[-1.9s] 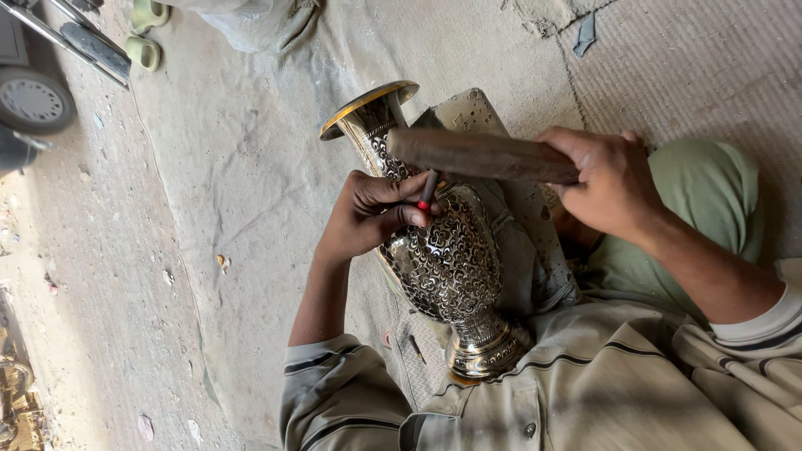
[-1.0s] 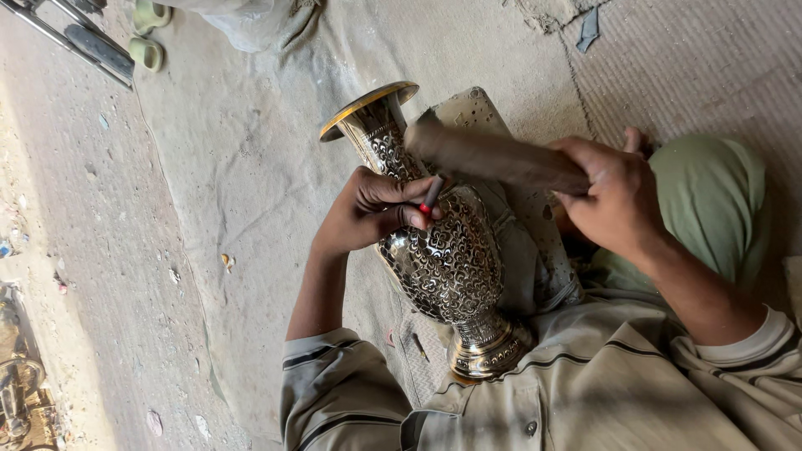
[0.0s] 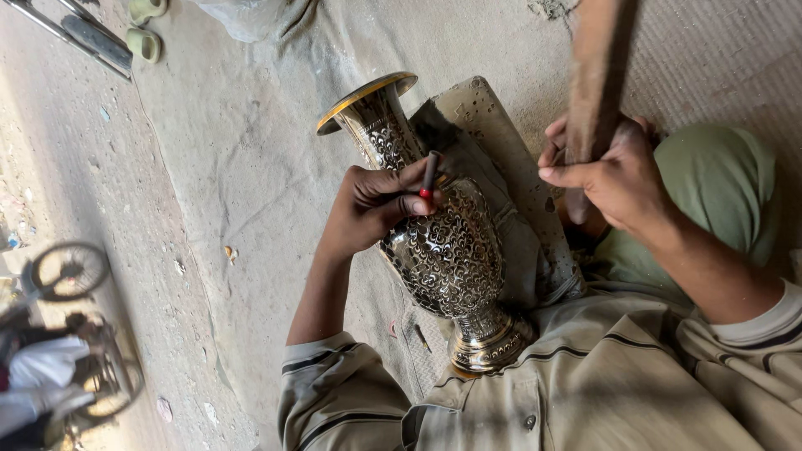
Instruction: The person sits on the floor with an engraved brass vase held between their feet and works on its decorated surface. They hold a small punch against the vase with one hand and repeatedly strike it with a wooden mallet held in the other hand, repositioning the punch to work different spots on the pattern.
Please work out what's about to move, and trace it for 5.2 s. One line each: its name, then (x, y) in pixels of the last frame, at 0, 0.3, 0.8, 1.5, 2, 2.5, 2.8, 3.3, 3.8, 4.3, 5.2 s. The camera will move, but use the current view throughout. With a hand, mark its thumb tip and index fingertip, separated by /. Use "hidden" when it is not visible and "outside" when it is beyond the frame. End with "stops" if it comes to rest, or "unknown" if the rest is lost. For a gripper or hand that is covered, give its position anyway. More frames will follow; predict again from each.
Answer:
wooden mallet stick: (598, 81) (503, 149) (536, 80) (490, 143) (538, 89) (498, 153) (516, 126) (517, 80) (543, 103) (505, 143) (427, 142)
small metal punch with red band: (429, 178) (436, 183) (425, 175) (425, 179) (426, 179) (425, 182) (423, 181) (428, 171) (381, 167) (409, 208) (392, 206)
left hand: (427, 206)/(434, 179) (428, 207)/(437, 167) (422, 204)/(428, 174) (419, 205)/(430, 176) (419, 206)/(431, 184) (417, 206)/(431, 175) (415, 207)/(429, 182) (422, 201)/(431, 178) (400, 188)/(383, 147) (420, 215)/(389, 193) (407, 212)/(372, 195)
right hand: (541, 171)/(544, 146) (562, 172)/(557, 153) (535, 164)/(526, 128) (554, 165)/(537, 144) (551, 171)/(550, 153) (550, 173)/(554, 156) (550, 174)/(549, 156) (537, 159)/(535, 140) (562, 168)/(571, 138) (570, 141)/(537, 113) (459, 104)/(428, 109)

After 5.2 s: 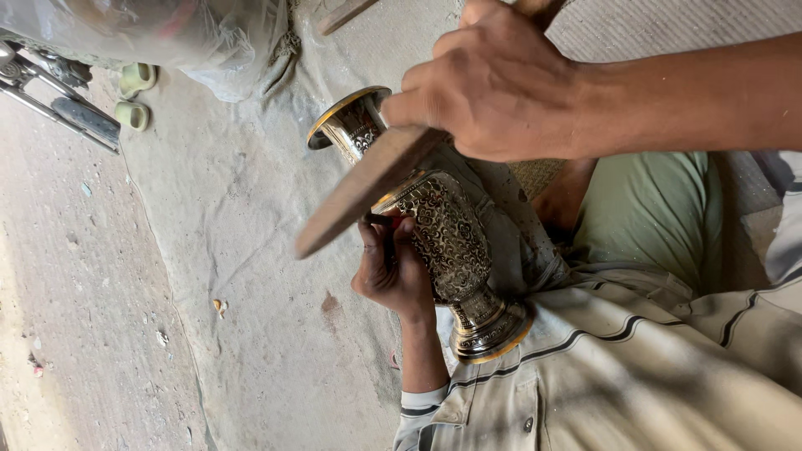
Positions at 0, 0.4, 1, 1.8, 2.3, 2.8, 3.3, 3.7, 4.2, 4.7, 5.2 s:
wooden mallet stick: (407, 148) (406, 154) (397, 150) (375, 146) (431, 145) (357, 110) (436, 106) (361, 108) (427, 138) (423, 128) (401, 115)
small metal punch with red band: (381, 219) (385, 219) (387, 220) (391, 215) (397, 213) (398, 207) (394, 197) (392, 205) stops
left hand: (396, 225)/(361, 208) (398, 223)/(380, 206) (399, 226)/(369, 205) (405, 224)/(385, 202) (404, 222)/(392, 202) (413, 223)/(382, 194) (408, 215)/(378, 181) (404, 219)/(376, 193) stops
right hand: (431, 112)/(405, 119) (427, 121)/(415, 135) (447, 129)/(409, 114) (460, 128)/(440, 131) (464, 104)/(455, 120) (458, 119)/(418, 112) (497, 81)/(442, 72) (462, 107)/(421, 102) (468, 104)/(427, 107) (467, 103)/(438, 101) (487, 105)/(454, 103)

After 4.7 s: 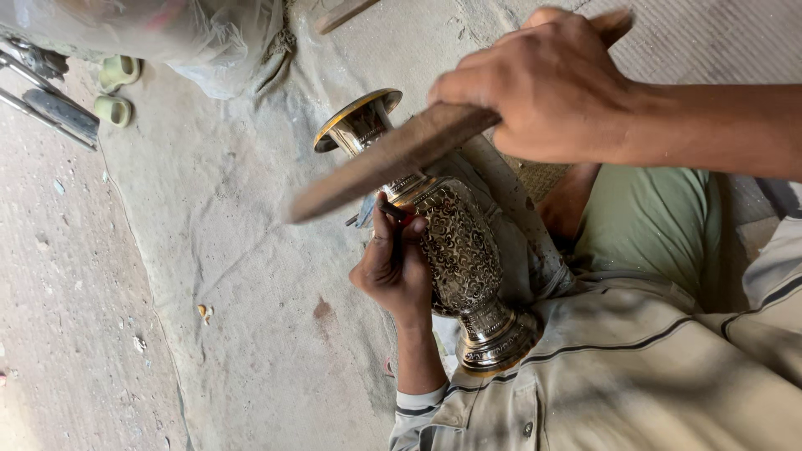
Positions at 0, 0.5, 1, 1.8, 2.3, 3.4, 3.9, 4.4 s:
wooden mallet stick: (432, 133) (408, 118) (412, 100) (438, 134) (462, 34) (437, 86) (402, 91) (419, 100)
small metal punch with red band: (396, 213) (396, 214) (398, 213) (398, 209) (399, 193) stops
left hand: (406, 226)/(383, 200) (407, 225)/(381, 196) (406, 227)/(386, 198) (403, 223)/(394, 197) (417, 210)/(390, 175) (417, 208)/(383, 176) (412, 213)/(379, 180) (415, 215)/(384, 184)
right hand: (479, 108)/(449, 105) (497, 111)/(464, 108) (488, 119)/(459, 102) (504, 114)/(477, 107) (482, 104)/(471, 80) (499, 90)/(462, 78) (494, 93)/(446, 91) (482, 105)/(454, 82)

